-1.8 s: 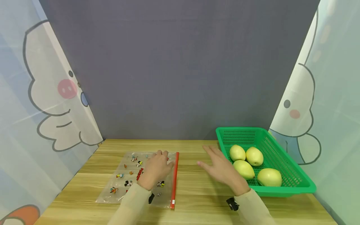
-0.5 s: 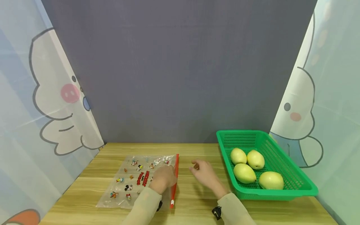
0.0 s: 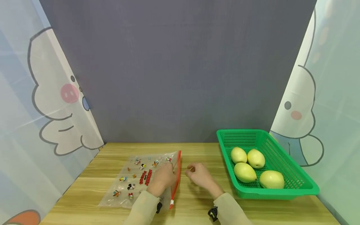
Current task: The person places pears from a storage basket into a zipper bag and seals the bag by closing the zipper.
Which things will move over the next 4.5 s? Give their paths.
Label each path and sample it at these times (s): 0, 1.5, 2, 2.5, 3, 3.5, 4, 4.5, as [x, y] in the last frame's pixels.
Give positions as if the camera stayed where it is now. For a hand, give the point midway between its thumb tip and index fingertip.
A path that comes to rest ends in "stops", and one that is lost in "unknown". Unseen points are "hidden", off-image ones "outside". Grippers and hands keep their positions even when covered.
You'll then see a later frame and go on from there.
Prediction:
clear zipper bag with red zip: [144, 179] [168, 169] [176, 163] [172, 164] [174, 164] [176, 166] [179, 170] [178, 169]
left hand: [172, 178] [180, 157] [170, 149] [159, 148] [157, 152] [165, 151] [169, 153] [169, 152]
right hand: [185, 173] [189, 169] [196, 166] [203, 159] [208, 157] [209, 157] [212, 159] [222, 156]

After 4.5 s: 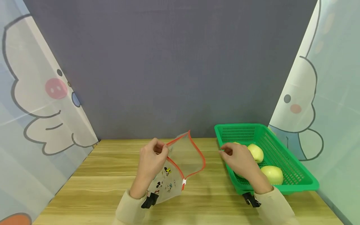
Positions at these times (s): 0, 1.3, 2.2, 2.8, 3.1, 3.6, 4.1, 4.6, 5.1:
yellow pear: hidden [240, 166] hidden [242, 166] [243, 163] [240, 157] [231, 152] [220, 148] [209, 149]
right hand: [221, 154] [238, 167] unknown

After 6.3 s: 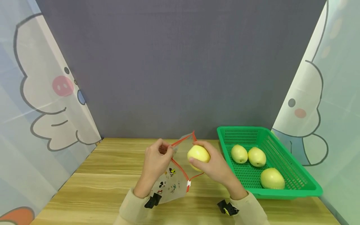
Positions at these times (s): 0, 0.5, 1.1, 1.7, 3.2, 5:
yellow pear: [199, 157] [169, 173] stops
yellow pear: [273, 179] [273, 179] [273, 179] [273, 179] [273, 179] [260, 174]
right hand: [191, 153] [192, 153] [195, 160] [211, 163] [255, 164] [262, 181]

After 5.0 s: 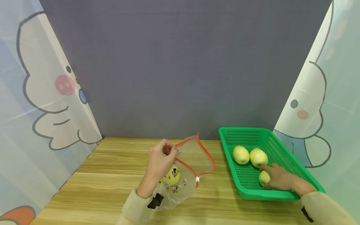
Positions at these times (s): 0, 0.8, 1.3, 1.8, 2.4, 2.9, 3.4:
yellow pear: [267, 178] [263, 173] [261, 168] [256, 164] [251, 161] [245, 159] hidden
right hand: [264, 183] [261, 175] [259, 171] [252, 163] [247, 158] [241, 154] unknown

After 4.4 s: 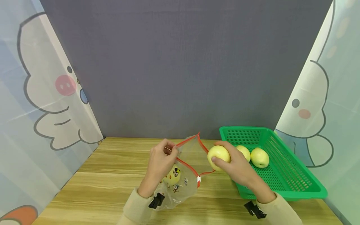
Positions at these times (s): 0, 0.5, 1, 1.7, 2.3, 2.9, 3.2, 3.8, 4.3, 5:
yellow pear: [219, 157] [212, 160] [209, 160] [200, 164] [172, 188] stops
right hand: [214, 153] [207, 157] [203, 157] [194, 160] [195, 160] [205, 160] [212, 154] [225, 144] [230, 140] [235, 145]

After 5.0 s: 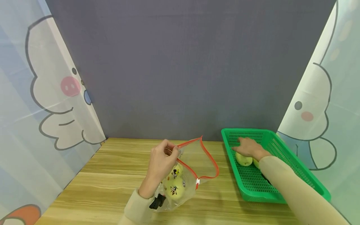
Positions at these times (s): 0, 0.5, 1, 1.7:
right hand: [237, 147] [239, 155] [241, 158] [239, 158]

